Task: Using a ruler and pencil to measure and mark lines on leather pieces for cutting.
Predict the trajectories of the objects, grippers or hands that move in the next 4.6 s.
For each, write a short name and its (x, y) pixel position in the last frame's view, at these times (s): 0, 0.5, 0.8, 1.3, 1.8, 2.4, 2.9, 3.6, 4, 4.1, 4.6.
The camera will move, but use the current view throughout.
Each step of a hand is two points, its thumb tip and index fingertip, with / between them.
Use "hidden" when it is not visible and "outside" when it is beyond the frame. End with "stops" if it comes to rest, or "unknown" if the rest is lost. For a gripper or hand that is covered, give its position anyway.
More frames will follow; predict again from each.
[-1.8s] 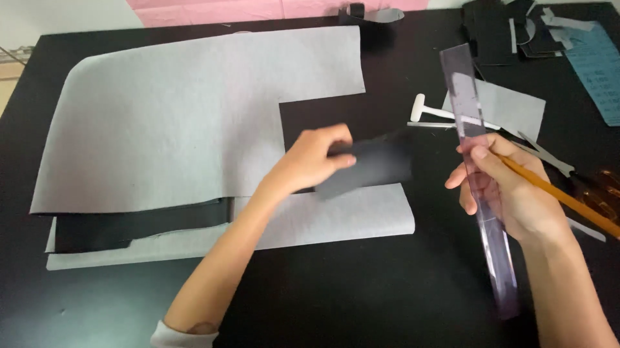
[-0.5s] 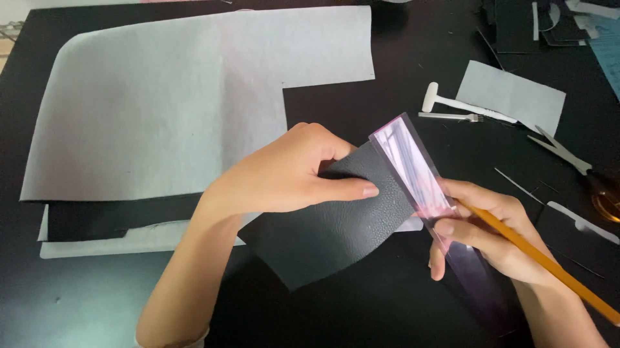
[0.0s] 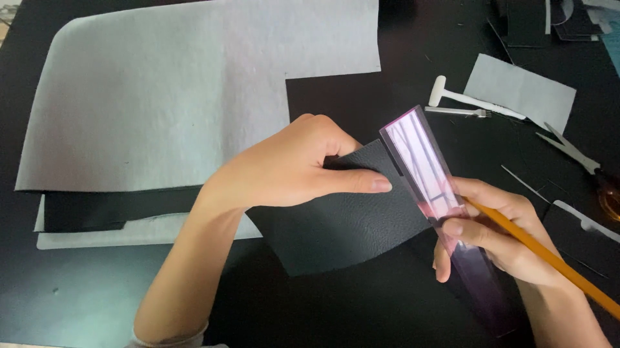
black rectangular leather piece: (337, 215) (334, 214) (340, 206) (341, 197) (345, 195) (337, 183) (326, 210) stops
transparent purple ruler: (451, 223) (446, 225) (445, 225) (441, 225) (439, 223) (473, 192) (412, 142) (376, 147) (377, 151) (378, 152) (380, 154)
yellow pencil: (545, 257) (541, 263) (541, 266) (533, 264) (506, 256) (561, 236) (450, 123) (434, 240) (424, 235) (423, 234) (419, 235)
left hand: (386, 186)/(323, 186) (385, 187)/(321, 178) (385, 187)/(327, 182) (377, 175)/(327, 171) (382, 175)/(329, 164) (373, 167)/(324, 148) (378, 209)/(362, 166) (344, 231)/(377, 228) (351, 234)/(375, 226) (352, 235)/(376, 226) (355, 236)/(375, 224)
right hand: (445, 230)/(423, 189) (440, 234)/(421, 191) (438, 235)/(418, 197) (433, 230)/(415, 184) (420, 223)/(412, 200) (462, 173)/(452, 164) (411, 80)/(413, 70) (393, 223)/(389, 189) (386, 218)/(388, 187) (386, 215)/(389, 187) (395, 199)/(388, 185)

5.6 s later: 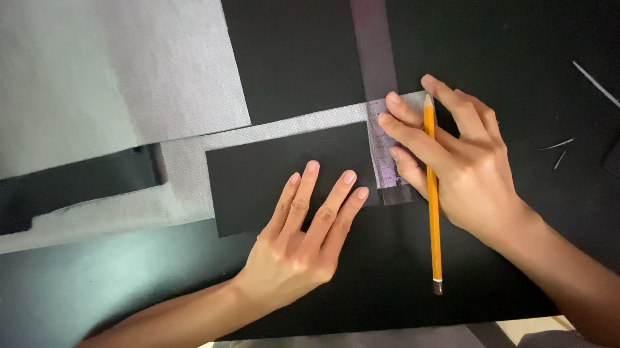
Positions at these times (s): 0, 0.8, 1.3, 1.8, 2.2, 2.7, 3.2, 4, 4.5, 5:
black rectangular leather piece: (293, 178) (294, 179) (294, 176) (295, 178) (296, 176) (297, 176) (296, 176) (298, 176) outside (264, 3)
yellow pencil: (433, 192) (434, 192) (434, 191) (433, 193) (433, 193) (435, 194) (427, 182) (426, 183) (427, 189) (453, 181)
left hand: (349, 207)/(365, 189) (343, 206)/(369, 187) (369, 218)/(372, 185) (378, 224)/(369, 181) (369, 217)/(369, 181) (365, 212)/(370, 182) (366, 213)/(369, 182) (359, 206)/(370, 182) outside (361, 79)/(358, 15)
right hand: (400, 139)/(389, 118) (402, 139)/(391, 118) (403, 137)/(390, 118) (402, 140)/(391, 119) (402, 138)/(390, 119) (403, 140)/(392, 119) (395, 146)/(405, 134) (396, 147)/(406, 135) (398, 154)/(412, 141) (421, 157)/(436, 136)

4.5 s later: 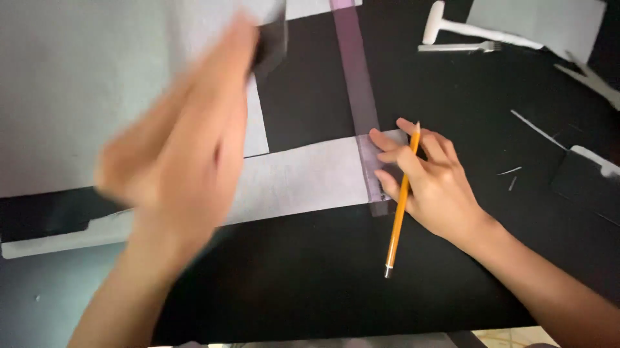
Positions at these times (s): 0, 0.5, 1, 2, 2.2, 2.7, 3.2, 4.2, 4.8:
black rectangular leather piece: (270, 43) (282, 68) stops
transparent purple ruler: (359, 97) (359, 97) (400, 98) (401, 93) (400, 91) (396, 91) (397, 88) stops
yellow pencil: (403, 199) (423, 193) (443, 197) (446, 195) (444, 192) (441, 184) (448, 184) (440, 183) (440, 183)
left hand: (205, 58)/(253, 50) (349, 117)/(344, 75) (379, 219)/(395, 181) (390, 186)/(398, 137) (400, 186)/(398, 137) (411, 195)/(394, 110) (411, 194)/(390, 109) (412, 187)/(389, 101) (411, 187)/(393, 104)
right hand: (380, 173)/(388, 161) (397, 175)/(407, 158) (405, 191)/(413, 157) (411, 184)/(409, 140) (409, 182)/(409, 134) (409, 185)/(414, 118) (414, 193)/(417, 120) (412, 184)/(420, 112) (413, 185)/(419, 115)

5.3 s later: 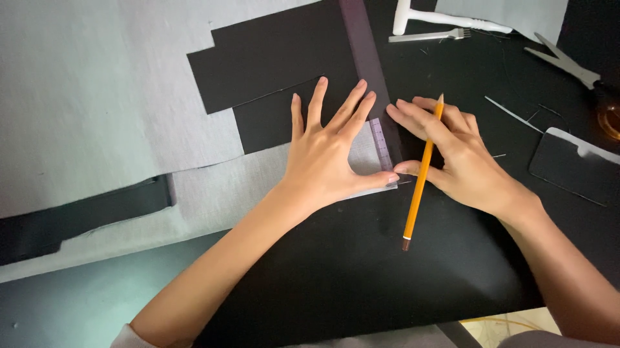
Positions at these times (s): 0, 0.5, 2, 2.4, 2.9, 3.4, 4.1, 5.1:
right hand: (397, 174)/(398, 104) (400, 172)/(400, 102) (404, 168)/(403, 99) stops

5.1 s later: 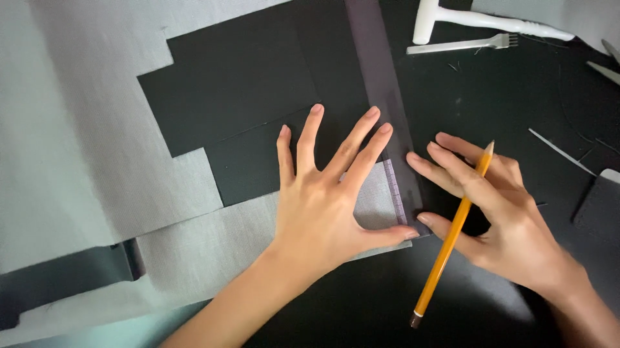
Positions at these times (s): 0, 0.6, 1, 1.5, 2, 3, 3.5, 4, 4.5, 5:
yellow pencil: (454, 233) (454, 235) (565, 269) outside (524, 304) (482, 245) (484, 245) stops
right hand: (420, 222)/(429, 150) (421, 223)/(430, 151) (488, 257)/(529, 262) outside (434, 271)/(502, 284) (413, 221)/(454, 211) stops

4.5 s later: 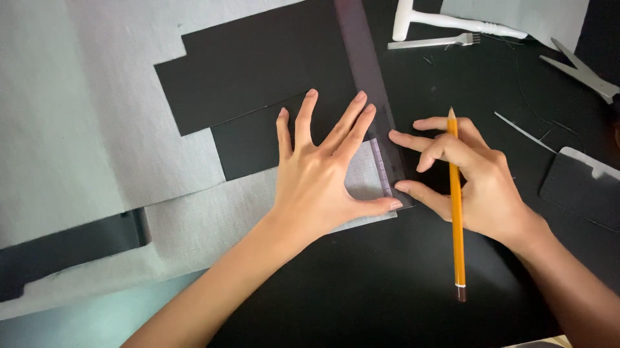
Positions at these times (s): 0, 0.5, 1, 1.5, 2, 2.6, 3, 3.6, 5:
yellow pencil: (456, 203) (458, 204) (458, 203) (459, 203) (460, 205) (536, 211) (564, 177) (528, 157) (538, 216)
left hand: (399, 203)/(371, 106) (401, 204)/(373, 106) (402, 202)/(373, 106) (401, 203)/(373, 107) (400, 189)/(374, 109) stops
right hand: (397, 188)/(429, 175) (399, 189)/(431, 175) (399, 189)/(429, 173) (399, 190)/(425, 171) (400, 192)/(422, 172) (479, 150)/(456, 135) (494, 151)/(477, 138) (420, 199)/(416, 197) (431, 174)/(451, 172)

